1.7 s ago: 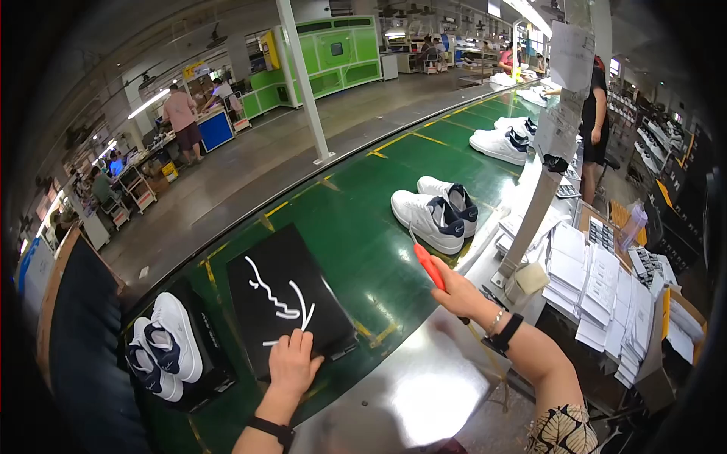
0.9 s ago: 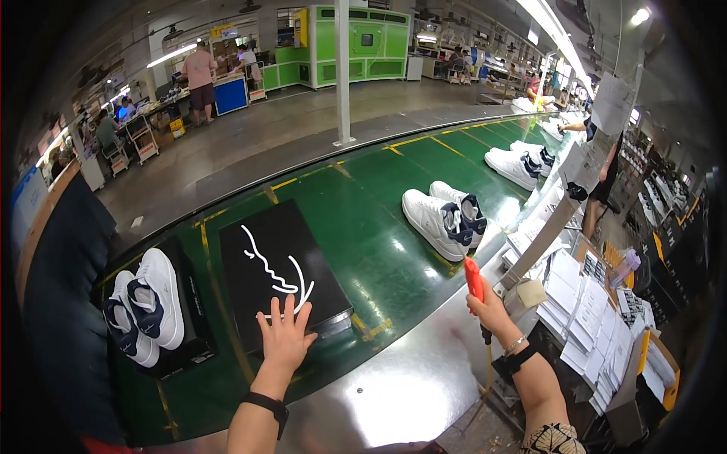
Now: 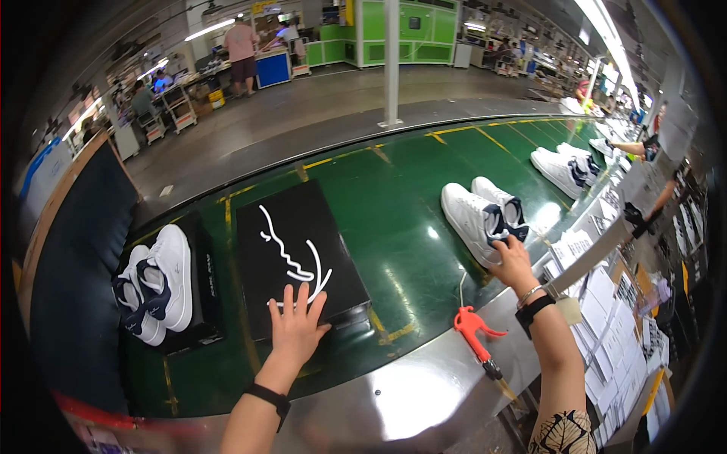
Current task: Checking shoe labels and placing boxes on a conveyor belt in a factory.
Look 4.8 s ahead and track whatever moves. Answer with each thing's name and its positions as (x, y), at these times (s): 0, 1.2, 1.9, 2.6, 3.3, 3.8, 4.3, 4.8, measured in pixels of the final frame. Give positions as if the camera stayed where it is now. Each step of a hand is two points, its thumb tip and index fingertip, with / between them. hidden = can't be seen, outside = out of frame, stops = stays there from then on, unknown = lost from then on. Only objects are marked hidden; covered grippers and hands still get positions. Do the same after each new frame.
red air blow gun: (473, 331) (473, 331) (473, 331) (473, 331) (473, 331) (493, 312) (508, 293) (509, 303)
black Karl Kani shoebox: (299, 261) (286, 260) (304, 302) stops
pair of white and navy sneakers: (485, 219) (490, 226) (289, 222) (280, 254) stops
left hand: (326, 327)/(320, 295) (340, 302)/(331, 275) (369, 364)/(359, 340) (372, 373)/(354, 356) (376, 371)/(359, 356) (371, 371)/(357, 361) (373, 375)/(356, 356) (379, 376)/(358, 359)
right hand: (492, 268)/(495, 243) (512, 243)/(505, 229) (328, 243)/(315, 232) (416, 379)/(406, 365) (425, 382)/(414, 368) (507, 343)/(512, 325) (527, 324)/(527, 307) (530, 332)/(528, 316)

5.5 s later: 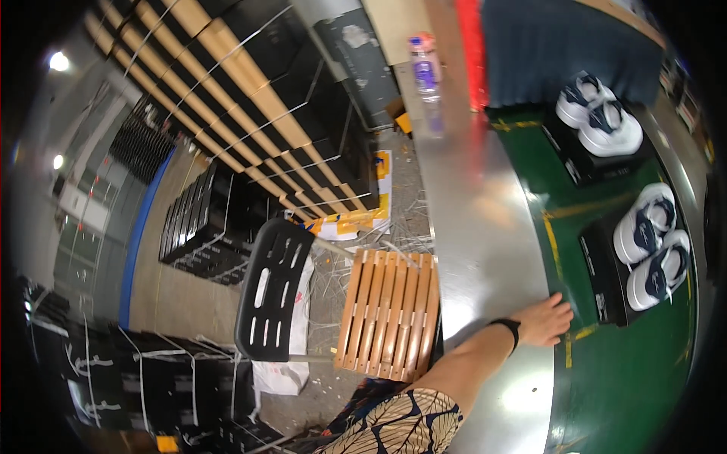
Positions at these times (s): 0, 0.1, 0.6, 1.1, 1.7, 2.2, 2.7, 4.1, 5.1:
bundle of black shoeboxes: (199, 216) (199, 216) (199, 216) (199, 216) (199, 216) (199, 216) (199, 216) (191, 221) (156, 224)
white plastic tie string: hidden hidden (202, 250) (202, 250) (202, 250) (202, 250) (202, 250) hidden (177, 233)
left hand: (555, 340)/(560, 324) (542, 346)/(547, 333) (316, 378)/(317, 370) (285, 435)/(288, 433) (252, 394)/(253, 391) (242, 355)/(246, 356) (215, 281)/(220, 283) (192, 264)/(195, 260) (131, 207)/(131, 214)
right hand: (526, 435)/(548, 434) (531, 425)/(553, 422) (521, 384)/(544, 381) (392, 333)/(390, 332) (295, 293)/(311, 273) (305, 307)/(315, 284) (354, 342)/(362, 322) (204, 244)/(208, 237) (190, 241)/(200, 250)

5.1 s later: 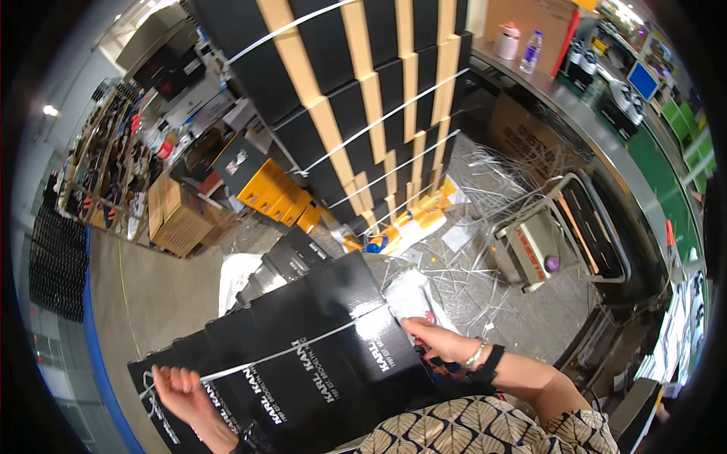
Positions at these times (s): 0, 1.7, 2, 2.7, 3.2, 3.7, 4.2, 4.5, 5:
bundle of black shoeboxes: (290, 358) hidden hidden (659, 107) (635, 88) (648, 103) (639, 81) (649, 77) (660, 94)
white plastic tie string: (290, 348) (705, 225) (672, 168) hidden hidden hidden hidden (625, 99) (625, 99)
right hand: (403, 320)/(398, 327) (649, 259)/(638, 242) (641, 227)/(625, 212) (608, 280)/(602, 283) (667, 227)/(663, 229) (654, 200)/(647, 193) (624, 188)/(619, 187) (618, 162)/(611, 161) (612, 188)/(608, 186)

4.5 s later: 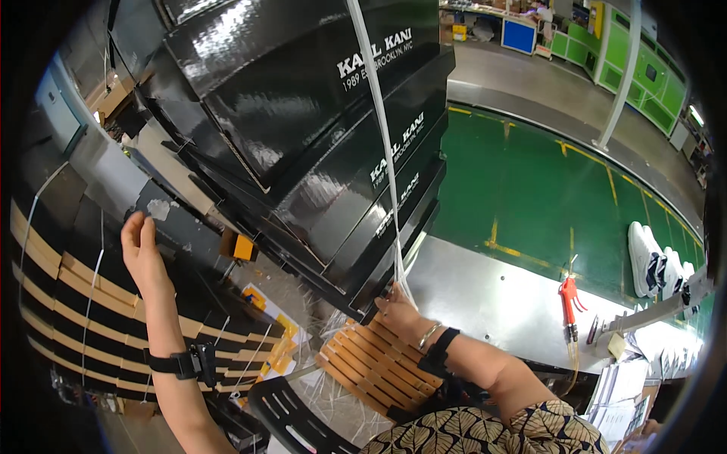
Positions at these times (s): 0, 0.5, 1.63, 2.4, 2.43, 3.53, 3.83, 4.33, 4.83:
bundle of black shoeboxes: (307, 142) (315, 158) stops
white plastic tie string: (386, 159) (386, 159) (332, 251) (317, 277) (315, 277) (366, 246) (343, 269) (73, 392) (200, 398)
left hand: (147, 220)/(140, 212) (371, 204)/(392, 181) (370, 188)/(362, 188) (341, 185)/(340, 182) (338, 187)/(335, 184) (397, 201)/(370, 225) (375, 227)/(325, 267) (96, 427)/(104, 437) outside/(262, 452)
right hand: (378, 300)/(383, 287) (410, 312)/(408, 306) (405, 301)/(404, 305) (413, 313)/(411, 311) (411, 313)/(408, 312) (466, 341)/(465, 332) (460, 325)/(460, 302) (490, 153)/(492, 120) unknown

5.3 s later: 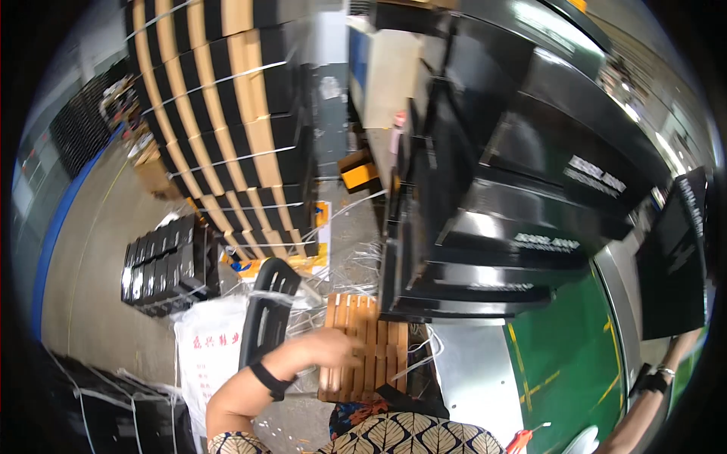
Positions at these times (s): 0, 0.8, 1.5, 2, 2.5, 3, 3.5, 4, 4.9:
black Karl Kani shoebox: (675, 259) (571, 352) (583, 355) (579, 358) (576, 358) (575, 353) (574, 350) (574, 353) (593, 340)
barcode label sticker: hidden hidden (584, 438) (588, 402) (577, 398) (577, 393) (574, 387) (571, 390) hidden
pair of white and navy sneakers: (596, 442) (596, 442) (596, 442) (596, 442) (596, 442) (596, 442) (596, 442) (596, 442) (568, 432)
left hand: (364, 362)/(371, 343) (605, 352)/(611, 332) (585, 382)/(610, 370) (582, 397)/(581, 387) (573, 389)/(570, 383) (572, 384)/(571, 378) (582, 375)/(597, 362) (559, 388)/(596, 367) (556, 347)/(574, 340)
right hand: (651, 291)/(657, 277) (564, 402)/(578, 393) (585, 446)/(586, 447) (593, 408)/(596, 410) (582, 403)/(585, 404) (582, 399)/(584, 400) (582, 389)/(595, 389) (585, 395)/(590, 390) outside/(557, 449)

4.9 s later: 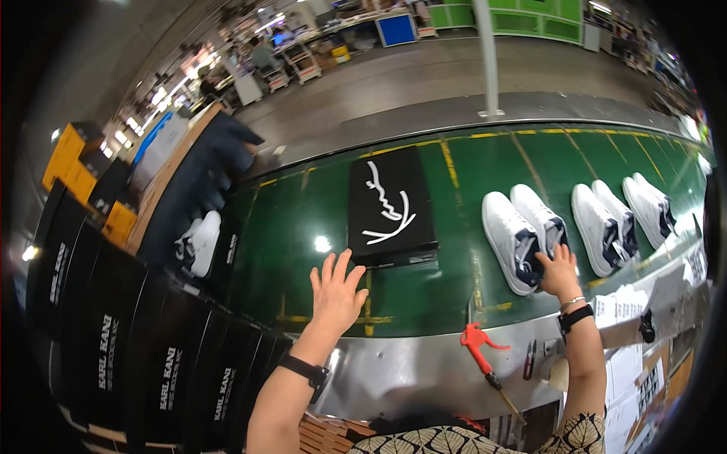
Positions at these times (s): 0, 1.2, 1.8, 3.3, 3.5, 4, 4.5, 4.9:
pair of white and navy sneakers: (524, 236) (381, 197) (364, 201) stops
black Karl Kani shoebox: (57, 267) hidden hidden (427, 282) (423, 291) (421, 289) (414, 293) (406, 292)
barcode label sticker: hidden hidden hidden (483, 259) (482, 274) (477, 302) (470, 305) (463, 305)
right hand: (546, 283)/(539, 255) (388, 229)/(374, 214) (547, 255)/(555, 245) (491, 322)/(511, 256) (498, 296)/(520, 236) (493, 289)/(497, 255) (491, 295)/(494, 265) (480, 295)/(502, 251)

